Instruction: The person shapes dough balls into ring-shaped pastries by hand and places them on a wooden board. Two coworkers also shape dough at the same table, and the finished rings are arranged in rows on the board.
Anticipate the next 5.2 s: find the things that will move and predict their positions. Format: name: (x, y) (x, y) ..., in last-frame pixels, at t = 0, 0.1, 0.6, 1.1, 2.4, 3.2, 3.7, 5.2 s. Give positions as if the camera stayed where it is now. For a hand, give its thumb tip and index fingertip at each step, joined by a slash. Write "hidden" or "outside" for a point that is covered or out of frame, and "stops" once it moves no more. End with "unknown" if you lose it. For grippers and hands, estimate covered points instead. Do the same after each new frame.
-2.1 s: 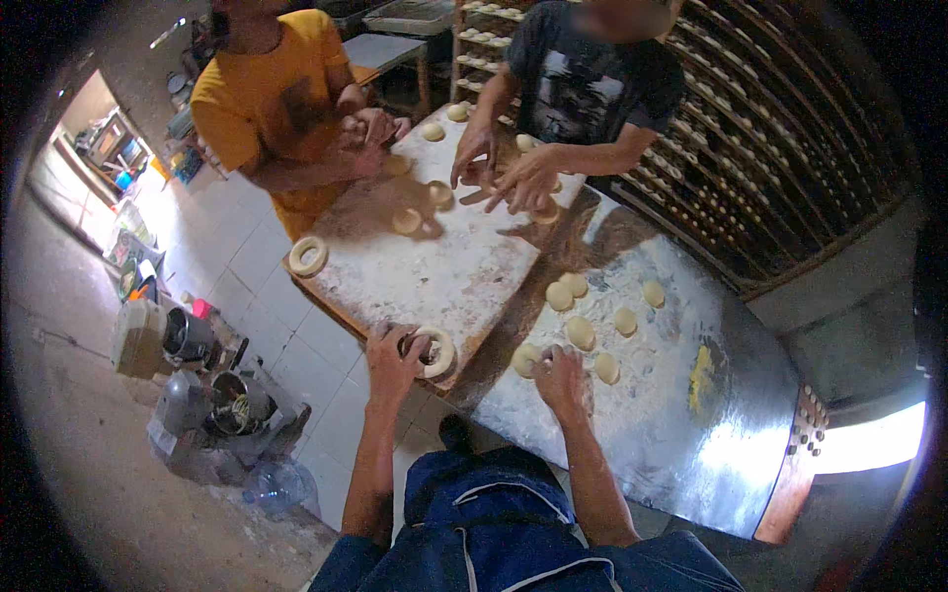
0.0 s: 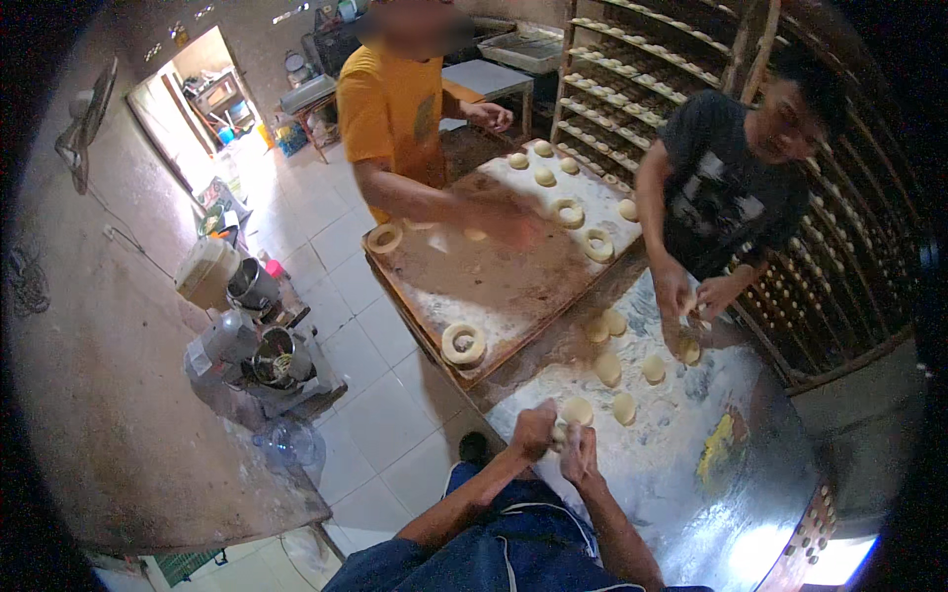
pale dough piece: (560, 434) (522, 415) (443, 408) (444, 303) (431, 301) stops
pale dough piece: (576, 411) (576, 411) (576, 411) (576, 411) (622, 458) (557, 417) (500, 316) (503, 315)
pale dough piece: (624, 407) (624, 407) (624, 407) (624, 407) (624, 407) (624, 407) (624, 407) (645, 468)
left hand: (555, 414)/(552, 420) (510, 390)/(518, 404) (430, 379)/(437, 393) (434, 288)/(424, 282) (610, 435)/(610, 437) (537, 387)/(537, 401) (482, 299)/(477, 288) (638, 443)/(642, 448)
right hand: (570, 422)/(554, 429) (533, 407)/(523, 418) (446, 399)/(446, 404) (494, 342)/(518, 318) (644, 438)/(615, 454) (572, 395)/(546, 417) (563, 360)/(582, 342) (671, 456)/(647, 461)

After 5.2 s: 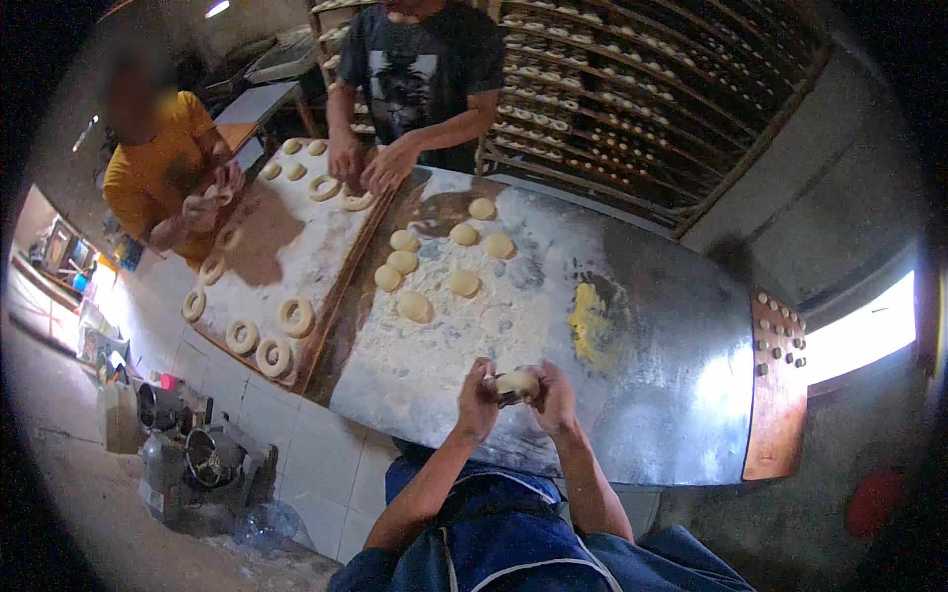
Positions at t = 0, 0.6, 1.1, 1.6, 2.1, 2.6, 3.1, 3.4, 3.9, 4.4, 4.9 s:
pale dough piece: (515, 385) (452, 377) (374, 370) (353, 354) (331, 272) (321, 268) stops
pale dough piece: (413, 306) (413, 306) (413, 306) (413, 306) (414, 310) (416, 314) (485, 365) (505, 375) (503, 393) (419, 369) (270, 303)
left hand: (484, 366)/(494, 368) (420, 357)/(433, 372) (348, 340)/(366, 358) (349, 333)/(355, 341) (317, 251)/(313, 254) (388, 310)/(387, 304) (484, 362)/(488, 344) (494, 370)/(497, 355) (496, 365)/(490, 375) (401, 341)/(409, 357) (246, 294)/(261, 306)
right hand: (538, 360)/(519, 376) (463, 348)/(453, 370) (386, 348)/(388, 377) (359, 340)/(364, 354) (372, 280)/(388, 258) (429, 326)/(443, 316) (488, 377)/(499, 336) (536, 357)/(521, 355) (512, 359)/(496, 389) (432, 346)/(425, 377) (274, 310)/(289, 295)

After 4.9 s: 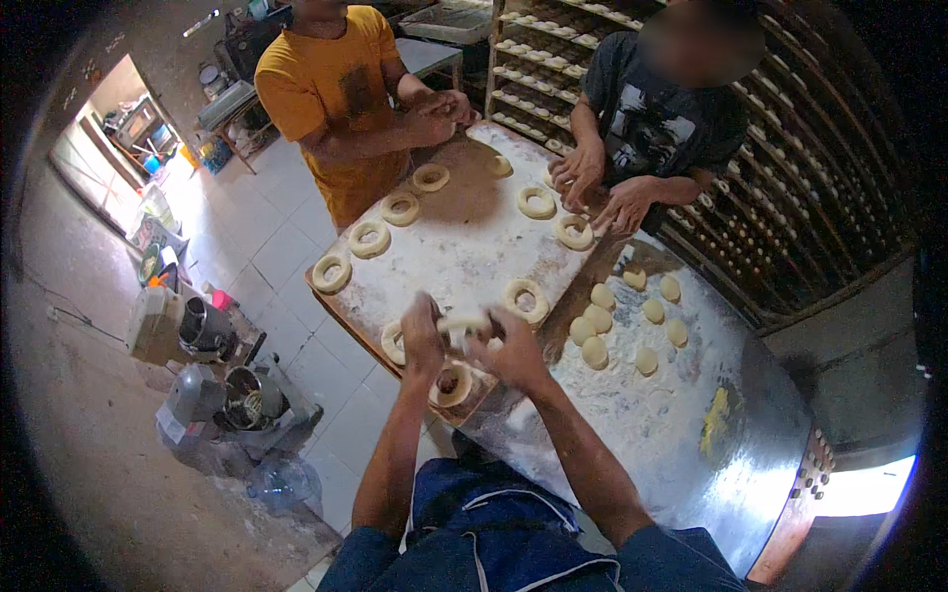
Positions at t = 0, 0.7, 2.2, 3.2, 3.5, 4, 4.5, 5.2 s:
pale dough piece: (462, 326) (438, 308) stops
pale dough piece: (595, 352) (591, 360) (647, 469) (557, 405) (497, 344) (487, 278) (479, 273) (479, 273)
pale dough piece: (584, 330) (584, 330) (584, 330) (584, 330) (584, 330) (580, 332) (597, 378) (660, 457)
left hand: (424, 300)/(437, 319) (514, 336)/(510, 318) (631, 449)/(636, 455) (548, 372)/(546, 389) (476, 307)/(477, 325) (478, 262)/(473, 252) (596, 386)/(594, 372) (673, 437)/(661, 441)
right hand: (467, 337)/(480, 320) (589, 365)/(605, 357) (667, 454)/(645, 457) (567, 387)/(555, 415) (511, 332)/(505, 337) (581, 337)/(594, 321) (594, 388)/(620, 366) (655, 440)/(644, 439)

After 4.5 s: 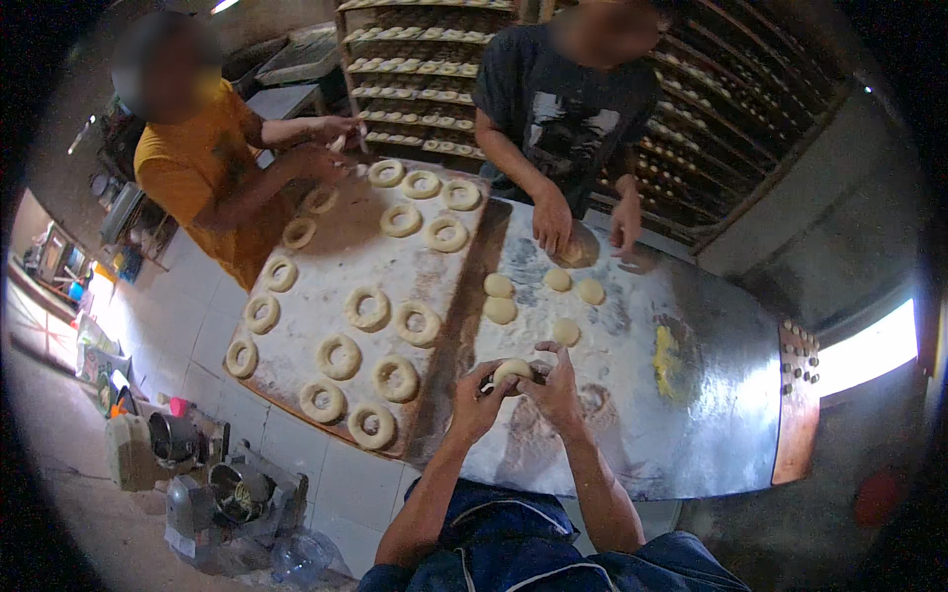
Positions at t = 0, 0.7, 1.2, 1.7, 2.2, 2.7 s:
pale dough piece: (512, 371) (616, 421) (592, 429) (424, 427) (270, 382) (281, 378)
left hand: (515, 379)/(511, 365) (617, 400)/(608, 406) (584, 418)/(574, 412) (404, 405)/(412, 417) (242, 370)/(260, 367) (271, 374)/(255, 372)
right hand: (515, 380)/(536, 349) (607, 404)/(597, 405) (592, 414)/(585, 418) (416, 415)/(432, 429) (276, 387)/(280, 366) (555, 346)/(563, 328)

